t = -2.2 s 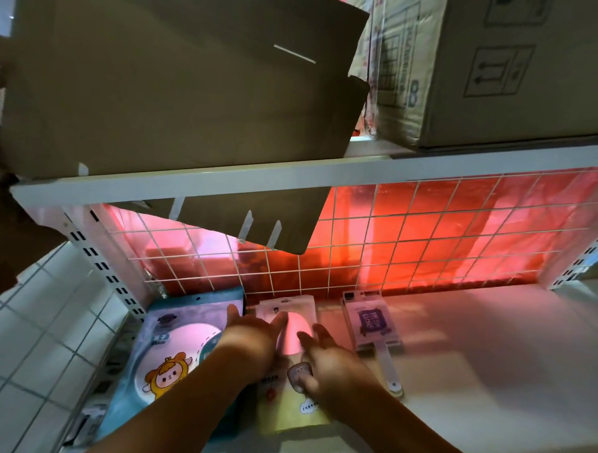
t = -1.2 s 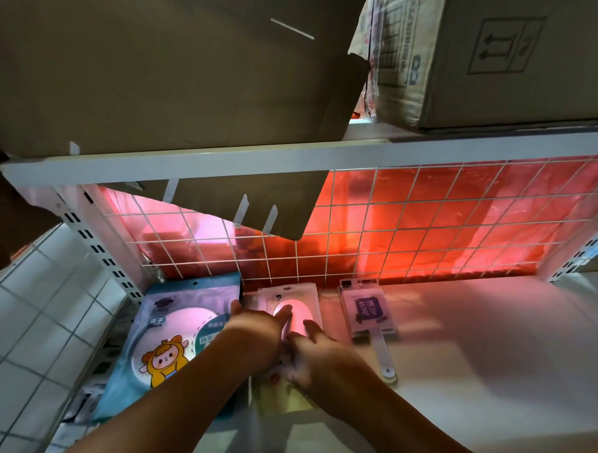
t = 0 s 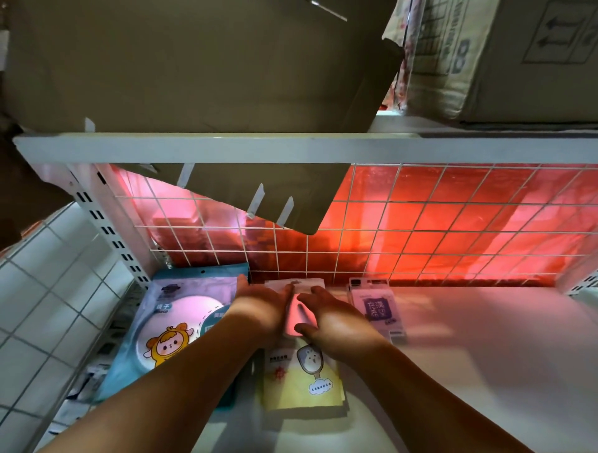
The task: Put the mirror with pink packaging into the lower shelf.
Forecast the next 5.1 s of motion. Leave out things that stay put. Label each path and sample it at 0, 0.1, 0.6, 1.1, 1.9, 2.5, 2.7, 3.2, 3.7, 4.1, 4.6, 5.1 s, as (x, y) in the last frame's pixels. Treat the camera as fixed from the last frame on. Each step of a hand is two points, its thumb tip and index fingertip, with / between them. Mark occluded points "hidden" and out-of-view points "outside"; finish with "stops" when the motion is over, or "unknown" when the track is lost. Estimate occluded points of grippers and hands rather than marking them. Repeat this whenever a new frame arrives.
left hand: (284, 328)/(290, 280) (282, 322)/(291, 285) (312, 295)/(327, 271) (468, 267)/(503, 194) unknown
right hand: (296, 325)/(295, 291) (298, 323)/(298, 289) (320, 304)/(332, 288) (482, 248)/(499, 184) unknown

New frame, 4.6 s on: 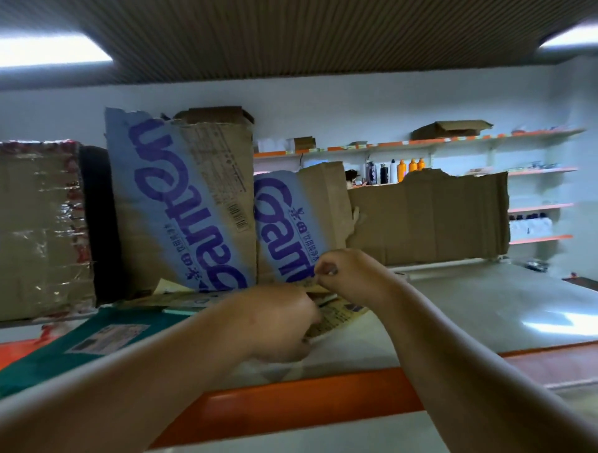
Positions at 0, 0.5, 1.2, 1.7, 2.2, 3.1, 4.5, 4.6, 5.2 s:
hand mirror in pink-yellow packet: (327, 320) (297, 299) (326, 287) (284, 253) (171, 274) outside outside outside outside
comb in pink packaging: (322, 276) hidden hidden (393, 280) (393, 280) hidden hidden hidden hidden
left hand: (310, 343)/(304, 337) (284, 259)/(285, 266) (302, 288)/(323, 272) (251, 258)/(283, 239) (116, 283)/(155, 255) outside outside outside outside
right hand: (315, 275)/(318, 276) (313, 271)/(318, 276) (328, 269)/(332, 280) (314, 265)/(277, 244) (206, 291)/(159, 257) outside outside outside outside

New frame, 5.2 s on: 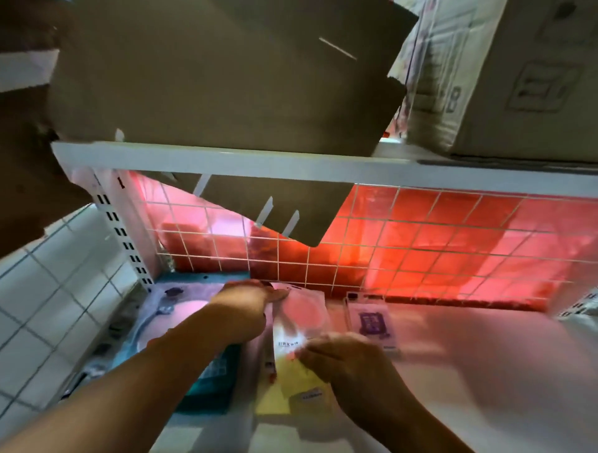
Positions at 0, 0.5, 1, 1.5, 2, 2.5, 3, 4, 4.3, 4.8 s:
hand mirror in pink-yellow packet: (302, 344) (291, 352) (295, 350) (296, 350) (294, 349) (293, 348) (291, 348) (295, 347) (297, 346) (299, 361)
left hand: (268, 303)/(292, 283) (270, 326)/(273, 312) (273, 347)/(300, 308) (282, 326)/(277, 322) (274, 336)/(287, 290) (290, 324)/(271, 291) (290, 318)/(264, 291) (298, 332)/(274, 308) (290, 338)/(275, 314) (333, 316)/(334, 285)
right hand: (304, 375)/(290, 353) (288, 417)/(284, 382) (295, 362)/(303, 313) (300, 346)/(320, 301) (298, 343)/(314, 305) (293, 348)/(308, 314) (290, 345)/(307, 314) (305, 338)/(311, 322) (301, 353)/(308, 315) (329, 321)/(320, 292)

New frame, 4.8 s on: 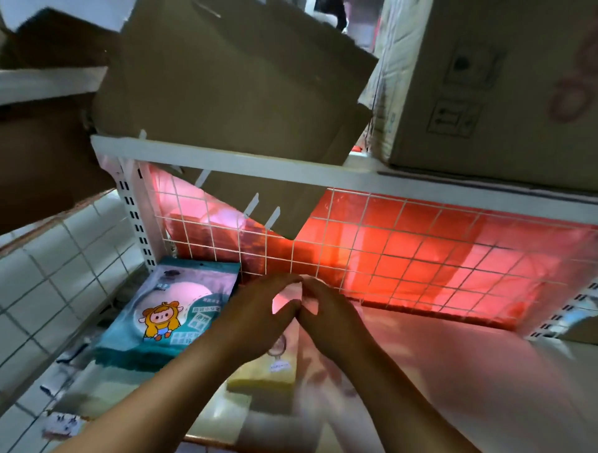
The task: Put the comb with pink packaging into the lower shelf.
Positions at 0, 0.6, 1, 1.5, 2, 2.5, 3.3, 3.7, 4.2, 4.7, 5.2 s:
left hand: (298, 296)/(302, 271) (481, 237)/(517, 168) unknown
right hand: (295, 302)/(292, 278) (480, 243)/(496, 168) unknown

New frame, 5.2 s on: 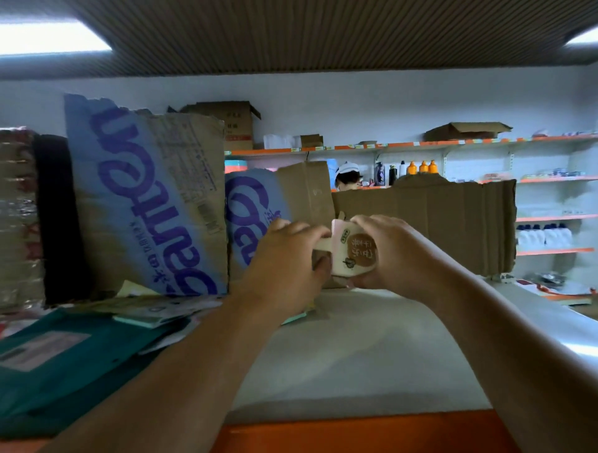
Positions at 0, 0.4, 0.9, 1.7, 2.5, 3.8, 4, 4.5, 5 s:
comb in pink packaging: (348, 248) (250, 277) outside outside outside outside outside outside outside
left hand: (330, 254)/(331, 230) (207, 285)/(209, 267) outside outside outside outside outside outside outside
right hand: (342, 284)/(348, 223) (234, 331)/(240, 227) outside outside outside outside outside outside outside

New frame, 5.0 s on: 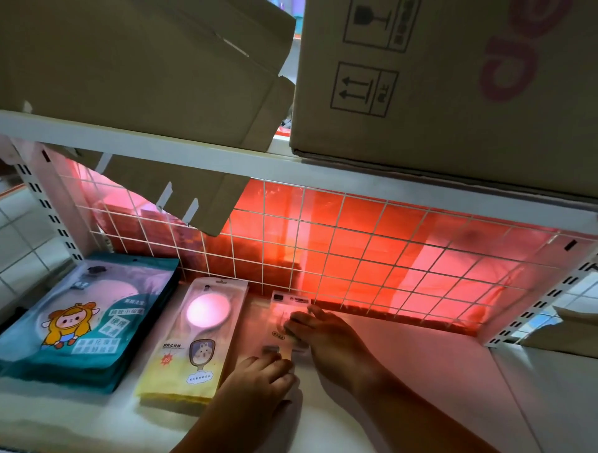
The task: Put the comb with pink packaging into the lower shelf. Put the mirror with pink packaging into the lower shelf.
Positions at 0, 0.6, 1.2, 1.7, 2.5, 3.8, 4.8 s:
comb in pink packaging: (286, 327) (290, 315) hidden hidden hidden hidden hidden
left hand: (289, 433)/(298, 398) (374, 369)/(369, 335) unknown
right hand: (309, 334)/(283, 315) (375, 335)/(377, 330) unknown

